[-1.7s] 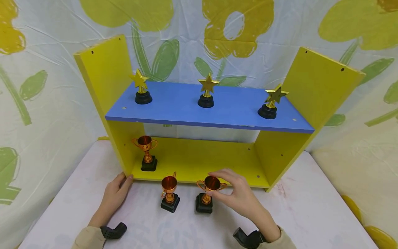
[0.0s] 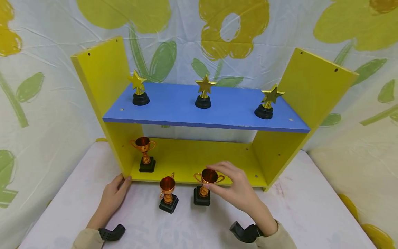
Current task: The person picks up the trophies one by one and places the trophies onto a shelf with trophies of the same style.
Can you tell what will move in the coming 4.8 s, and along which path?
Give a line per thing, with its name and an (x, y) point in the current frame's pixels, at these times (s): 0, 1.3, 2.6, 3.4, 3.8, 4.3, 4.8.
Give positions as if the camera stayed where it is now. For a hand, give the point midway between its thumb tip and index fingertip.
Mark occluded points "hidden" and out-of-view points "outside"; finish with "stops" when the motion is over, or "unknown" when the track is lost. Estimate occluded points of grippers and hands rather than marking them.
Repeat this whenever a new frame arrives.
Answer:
bronze cup trophy with black base: (206, 187) (200, 175) (199, 166) (200, 162) stops
right hand: (211, 177) (205, 164) (204, 155) (204, 152) stops

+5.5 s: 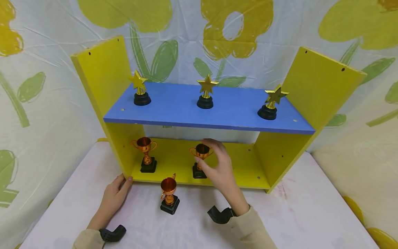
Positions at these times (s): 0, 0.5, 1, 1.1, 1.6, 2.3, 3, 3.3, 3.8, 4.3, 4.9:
right hand: (204, 151) (197, 156) (190, 162) (188, 163) (184, 168) (176, 173) (171, 179) (169, 181) (169, 184) (170, 186) unknown

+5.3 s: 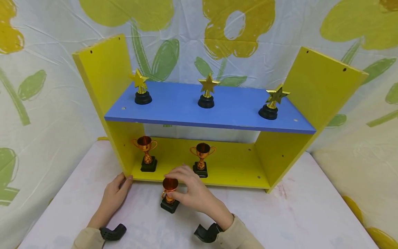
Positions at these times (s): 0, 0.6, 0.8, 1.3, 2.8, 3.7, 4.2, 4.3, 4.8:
bronze cup trophy with black base: (170, 195) (170, 196) (170, 197) (169, 200) (173, 195) (188, 186) (196, 182) (198, 182) (209, 177)
right hand: (172, 185) (172, 186) (172, 186) (170, 190) (176, 185) (192, 174) (201, 170) (203, 169) (216, 164)

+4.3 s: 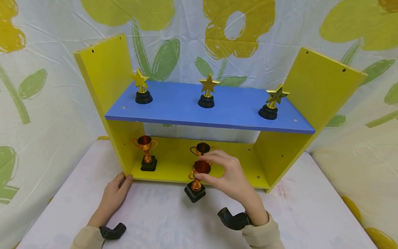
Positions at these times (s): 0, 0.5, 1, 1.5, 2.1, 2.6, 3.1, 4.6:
bronze cup trophy with black base: (198, 181) (210, 176) (220, 172) (232, 166) (246, 165) (249, 165) stops
right hand: (203, 168) (216, 164) (228, 158) (241, 153) (254, 150) (259, 150) (259, 151) (254, 151)

